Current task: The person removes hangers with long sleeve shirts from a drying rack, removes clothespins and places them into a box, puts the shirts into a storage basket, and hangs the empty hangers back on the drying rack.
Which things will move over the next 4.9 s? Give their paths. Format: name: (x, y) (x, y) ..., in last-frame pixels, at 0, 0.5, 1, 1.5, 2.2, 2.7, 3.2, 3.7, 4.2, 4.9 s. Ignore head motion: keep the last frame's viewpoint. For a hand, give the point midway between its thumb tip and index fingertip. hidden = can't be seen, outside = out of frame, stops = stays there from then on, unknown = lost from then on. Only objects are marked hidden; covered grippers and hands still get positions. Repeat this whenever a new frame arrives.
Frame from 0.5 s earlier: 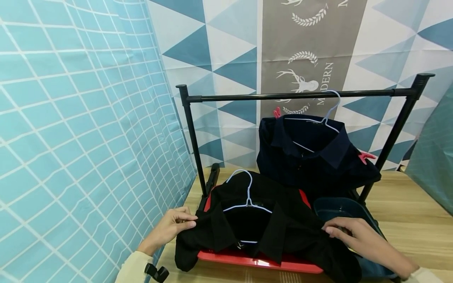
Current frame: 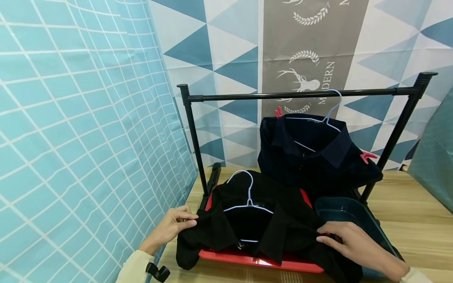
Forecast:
black collared shirt: (273, 216) (271, 216) (265, 213) (266, 212) (264, 212) (264, 213) (261, 213) (259, 212) (261, 209) (258, 212)
light blue wire hanger: (249, 206) (244, 200) (233, 196) (225, 192) (211, 192) (210, 193) (207, 194) (210, 192) stops
left hand: (193, 222) (200, 217) (214, 204) (212, 203) (199, 204) (198, 207) (196, 207) (202, 206) stops
right hand: (316, 239) (311, 231) (301, 224) (298, 219) (294, 214) (291, 221) (288, 214) (287, 225) (283, 203) (286, 207)

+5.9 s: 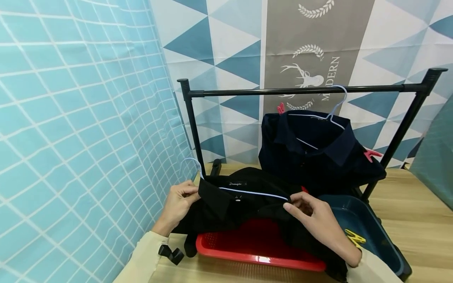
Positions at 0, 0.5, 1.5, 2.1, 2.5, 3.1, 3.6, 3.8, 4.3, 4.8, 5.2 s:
black collared shirt: (256, 204) (251, 202) (260, 214) (258, 216) (261, 216) (264, 216) stops
light blue wire hanger: (206, 182) (207, 182) (222, 190) (229, 195) (240, 193) (258, 189) (270, 188) (272, 188) (275, 188) (279, 188) (283, 187)
left hand: (200, 194) (203, 195) (213, 199) (216, 203) (214, 204) (211, 208) (211, 211) (211, 211) (210, 212) (208, 214) (207, 217)
right hand: (286, 203) (278, 215) (281, 212) (280, 215) (293, 211) (312, 208) (324, 208) (326, 208) (330, 208) (334, 207) (339, 207)

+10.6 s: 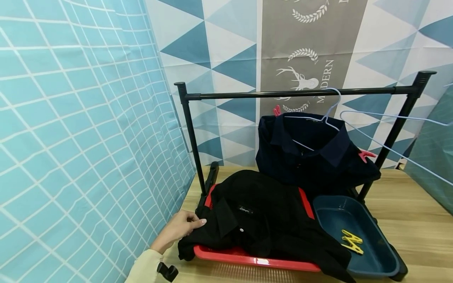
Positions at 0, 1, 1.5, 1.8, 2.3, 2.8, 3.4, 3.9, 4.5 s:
left hand: (199, 226) (199, 226) (199, 226) (198, 226) (194, 231) (186, 236) (213, 215) (223, 249) (213, 202)

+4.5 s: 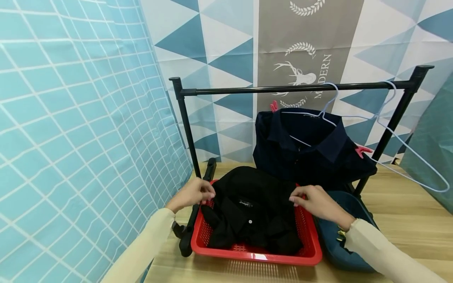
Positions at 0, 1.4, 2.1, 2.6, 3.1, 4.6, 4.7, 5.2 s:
black collared shirt: (253, 209) (251, 202) (253, 205) (254, 207) (254, 208) (253, 221) (253, 222) (254, 225)
left hand: (210, 199) (209, 176) (204, 223) (210, 227) (212, 183) (219, 231) (222, 220) (217, 235)
right hand: (287, 202) (284, 171) (295, 226) (294, 241) (290, 189) (285, 241) (280, 233) (284, 238)

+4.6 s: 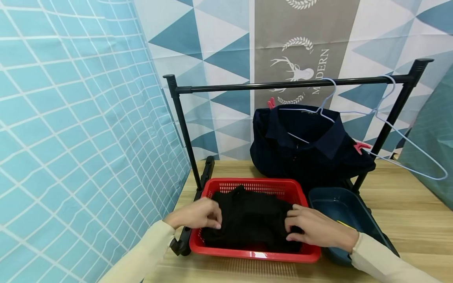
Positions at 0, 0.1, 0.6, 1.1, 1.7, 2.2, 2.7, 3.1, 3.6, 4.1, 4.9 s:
left hand: (217, 230) (220, 220) (215, 234) (215, 234) (204, 214) (193, 217) (194, 222) stops
right hand: (284, 240) (278, 231) (283, 237) (282, 239) (286, 224) (299, 212) (307, 205) (321, 188) (365, 171) (368, 161) (361, 161)

